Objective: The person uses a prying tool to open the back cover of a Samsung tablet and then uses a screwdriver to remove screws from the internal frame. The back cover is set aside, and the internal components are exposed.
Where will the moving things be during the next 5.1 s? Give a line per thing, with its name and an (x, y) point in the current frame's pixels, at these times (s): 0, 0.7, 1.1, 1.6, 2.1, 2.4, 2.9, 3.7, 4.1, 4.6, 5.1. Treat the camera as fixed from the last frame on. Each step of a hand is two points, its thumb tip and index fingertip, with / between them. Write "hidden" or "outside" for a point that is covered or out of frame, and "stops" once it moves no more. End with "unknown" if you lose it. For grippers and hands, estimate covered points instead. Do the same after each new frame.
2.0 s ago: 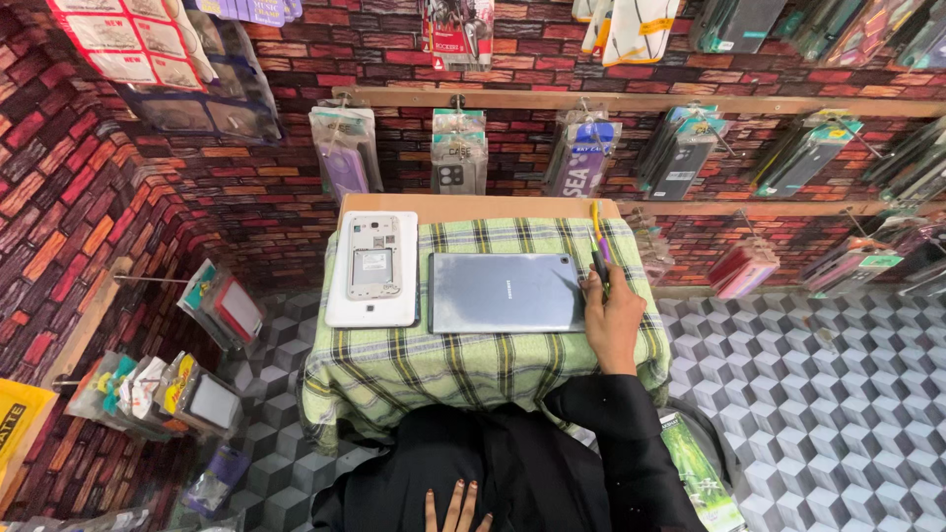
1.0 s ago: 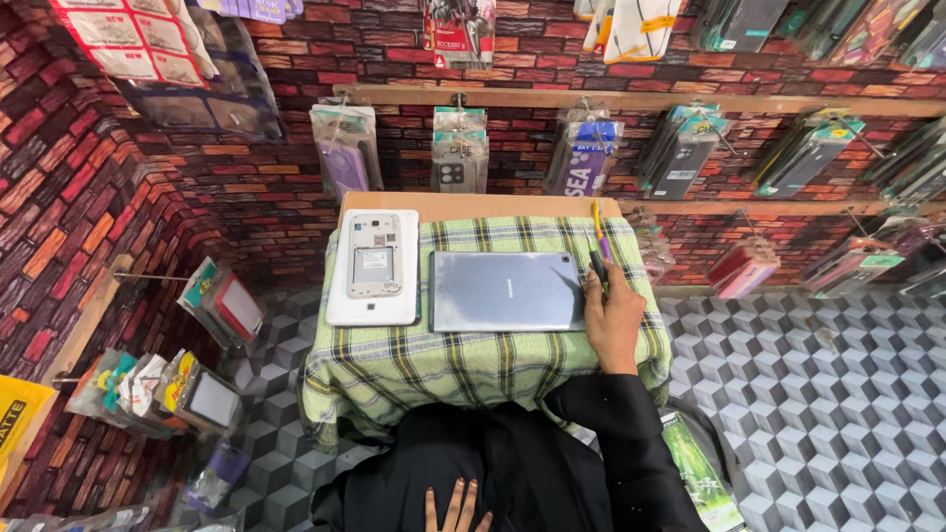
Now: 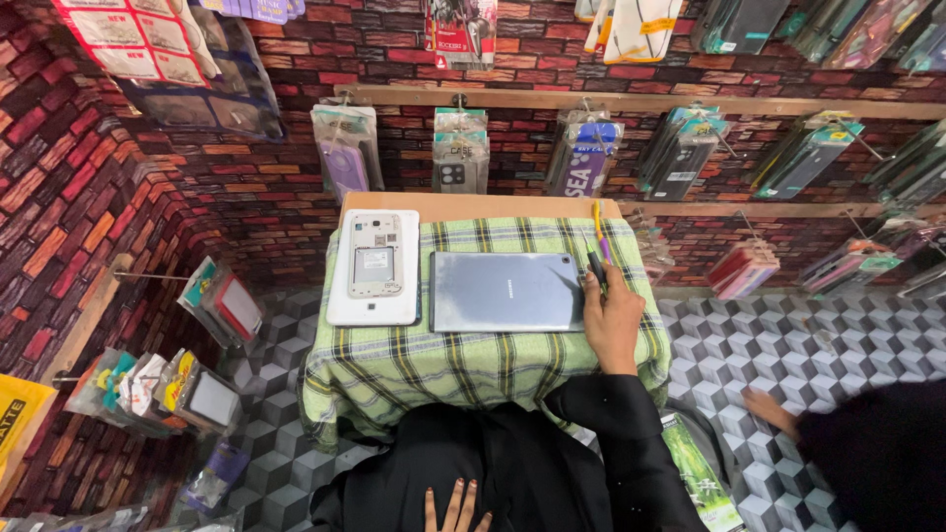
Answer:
black and green screwdriver: (596, 267) (611, 268) (602, 374) (591, 381) (589, 381) (588, 380) (589, 378) (585, 372) (588, 371) stops
left hand: (498, 507)/(491, 498) (495, 507)/(490, 495) (492, 502)/(489, 490) (490, 500)/(489, 487) (489, 498)/(491, 483) (488, 496)/(490, 481) (489, 494)/(494, 477) (490, 489)/(498, 470) (490, 486)/(499, 467) (525, 381)/(543, 345) (529, 338)/(533, 304)
right hand: (590, 275)/(597, 268) (604, 276)/(615, 256) (599, 381)/(606, 351) (590, 391)/(592, 355) (587, 392)/(594, 359) (584, 394)/(592, 359) (586, 389)/(592, 353) (582, 387)/(591, 352) (586, 385)/(594, 350) stops

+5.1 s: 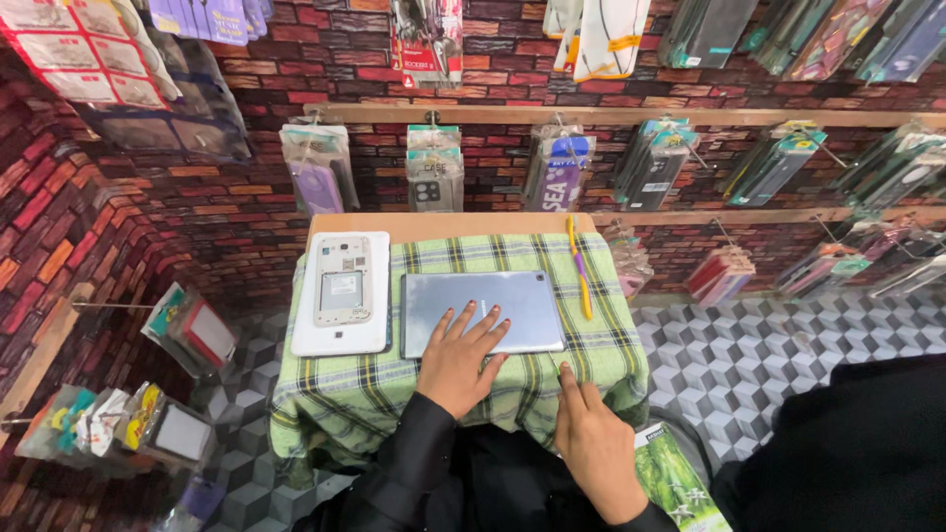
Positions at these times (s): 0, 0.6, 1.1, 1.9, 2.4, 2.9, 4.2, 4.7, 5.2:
black and green screwdriver: (562, 381) (559, 364) (563, 382) (582, 351) stops
left hand: (502, 356)/(505, 321) (503, 354)/(505, 320) (506, 353)/(506, 315) (548, 341)/(562, 310) (545, 343)/(547, 309) (561, 352)/(563, 314) (550, 355)/(554, 323) (549, 357)/(556, 324) (519, 357)/(532, 318)
right hand: (561, 397)/(564, 365) (571, 390)/(566, 355) (572, 404)/(567, 369) (578, 370)/(573, 336) (581, 369)/(567, 336) (581, 374)/(570, 340) (567, 350)/(557, 329) (565, 352)/(562, 327) (562, 349)/(563, 323)

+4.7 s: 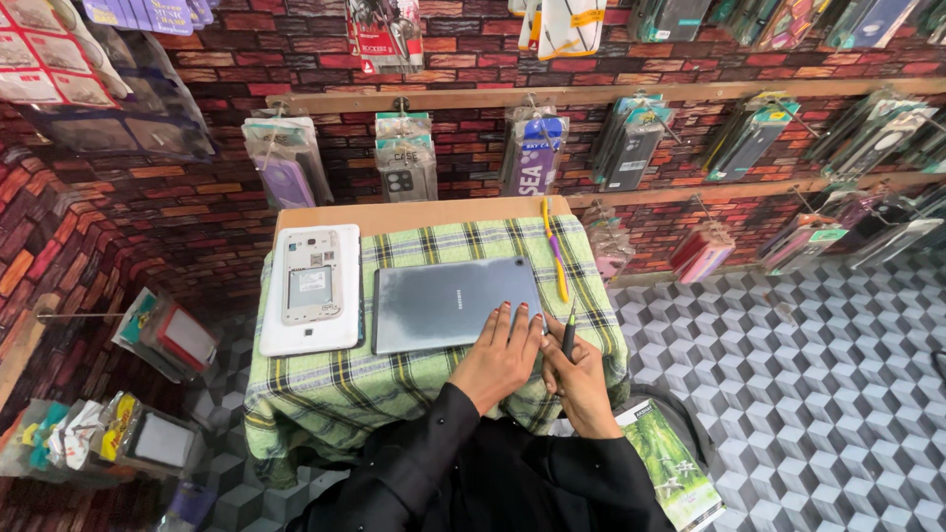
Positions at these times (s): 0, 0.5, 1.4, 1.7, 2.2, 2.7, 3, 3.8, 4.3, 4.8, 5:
left hand: (527, 347)/(532, 313) (497, 348)/(509, 308) (505, 341)/(509, 303) (507, 341)/(510, 303) (512, 340)/(512, 302) (512, 341)/(513, 302) (514, 340)/(512, 303) (514, 338)/(513, 302) stops

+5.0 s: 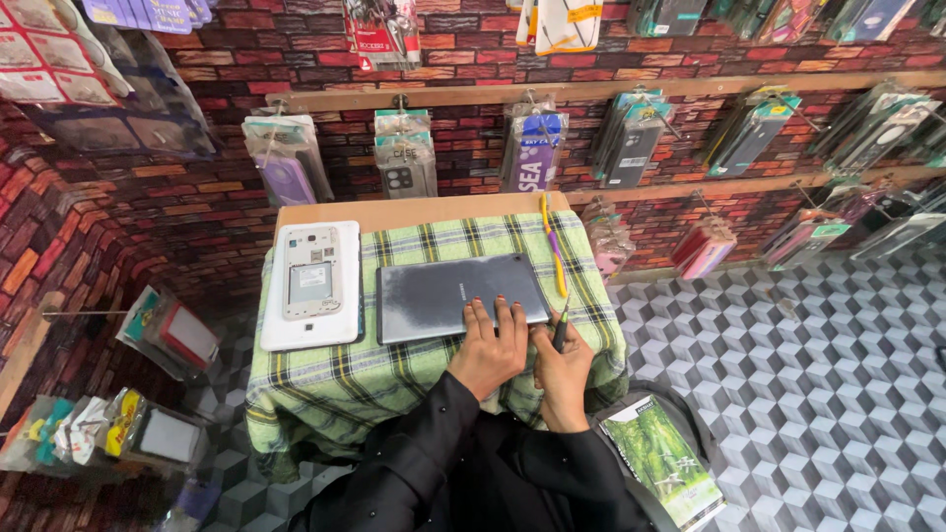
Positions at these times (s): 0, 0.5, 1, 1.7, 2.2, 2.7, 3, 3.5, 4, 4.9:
Samsung tablet: (460, 300) (463, 298) (466, 297) (462, 317) (473, 329) (472, 365) (457, 322) (491, 318) (469, 330) (469, 330)
gray tablet back cover: (460, 299) (463, 298) (466, 297) (462, 317) (473, 329) (472, 365) (457, 322) (491, 318) (469, 330) (469, 329)
black and green screwdriver: (560, 331) (564, 330) (566, 331) (500, 380) (493, 382) (533, 380) (512, 325) (435, 355) (434, 383) (413, 380)
left hand: (516, 328)/(510, 302) (502, 334)/(502, 304) (437, 346)/(432, 304) (426, 372)/(374, 325) (401, 367)/(372, 330) (410, 379)/(425, 352) (468, 372)/(418, 340) (528, 408)/(509, 363) (392, 361)/(388, 306) (388, 360)/(377, 315)
right hand: (537, 328)/(546, 307) (541, 329)/(545, 309) (543, 327)/(556, 298) (482, 374)/(490, 338) (499, 384)/(468, 357) (514, 394)/(501, 377) (496, 335)/(501, 305) (459, 329)/(451, 293) (448, 388)/(437, 333) (434, 358)/(411, 323)

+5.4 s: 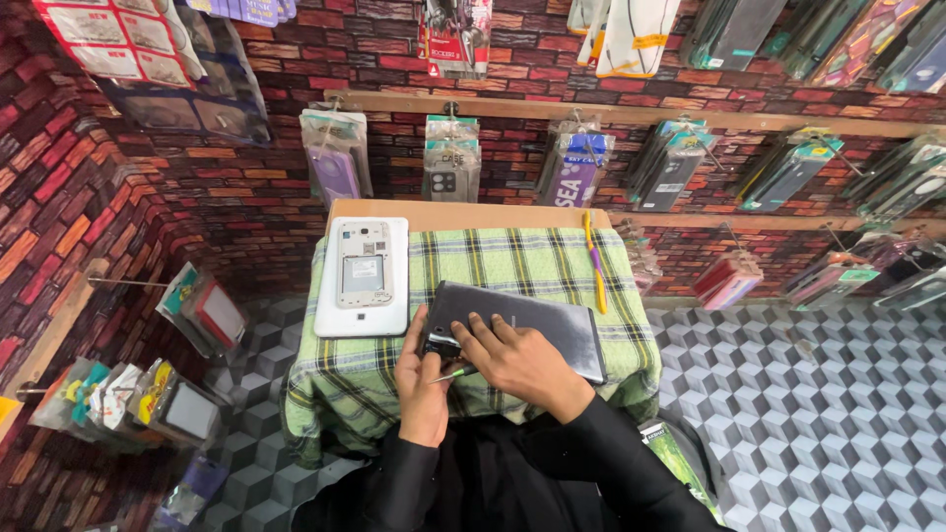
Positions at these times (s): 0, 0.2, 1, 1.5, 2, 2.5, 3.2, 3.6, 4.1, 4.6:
Samsung tablet: (511, 332) (516, 329) (523, 317) (523, 317) (538, 310) (541, 302) (526, 304) (531, 302) (536, 310) (529, 307)
gray tablet back cover: (511, 331) (512, 327) (511, 313) (510, 315) (515, 307) (512, 303) (501, 306) (501, 305) (513, 288) (528, 260)
black and green screwdriver: (460, 372) (457, 368) (534, 392) (533, 386) (548, 377) (567, 372) (568, 387) (567, 392) (593, 353) (612, 309)
left hand: (436, 349)/(424, 311) (436, 341)/(433, 326) (439, 333)/(432, 329) (439, 333)/(435, 327) (459, 345)/(452, 326) (508, 349)/(514, 332) (503, 347)/(508, 335) (501, 348)/(506, 338) stops
right hand: (479, 350)/(462, 319) (470, 349)/(466, 319) (564, 356)/(549, 328) (559, 347)/(554, 327) (562, 338)/(560, 319) (559, 344)/(575, 321) (568, 349)/(576, 322) (567, 352)/(575, 326) (595, 320)/(600, 305) (608, 290)/(609, 273)

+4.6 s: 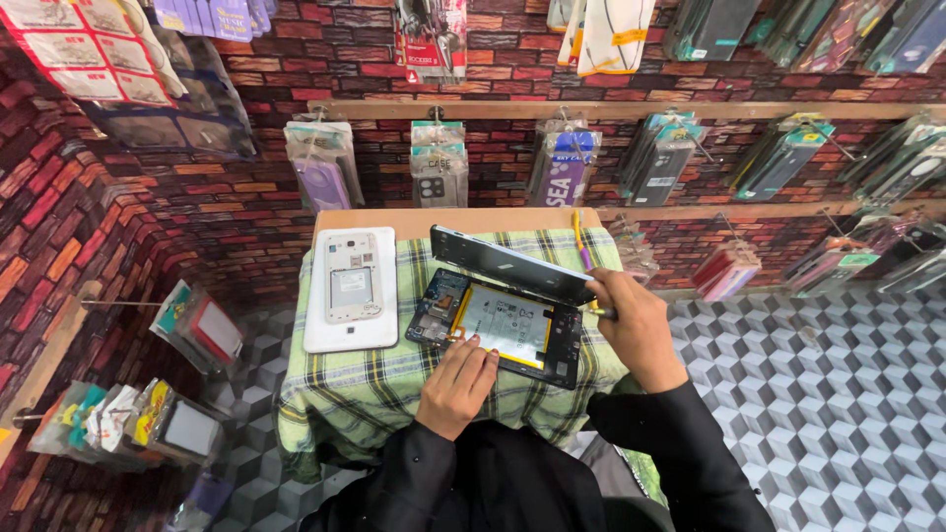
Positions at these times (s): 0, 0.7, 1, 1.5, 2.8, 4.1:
Samsung tablet: (495, 327) (494, 325) (492, 328) (492, 328) (488, 346) (463, 338)
gray tablet back cover: (513, 266) (585, 205) (459, 258) (434, 259) (542, 260) (549, 266)
black and green screwdriver: (600, 312) (668, 301) (564, 309) (534, 328) (630, 289) (562, 315)
left hand: (491, 360)/(492, 352) (476, 374)/(489, 352) (431, 385)/(434, 355) (390, 397)/(393, 370) (514, 447)/(507, 372) (465, 432)/(458, 386)
right hand: (595, 292)/(595, 275) (641, 276)/(621, 283) (531, 296)/(522, 316) (509, 307)/(489, 315) (610, 283)/(608, 271) (558, 305)/(569, 305)

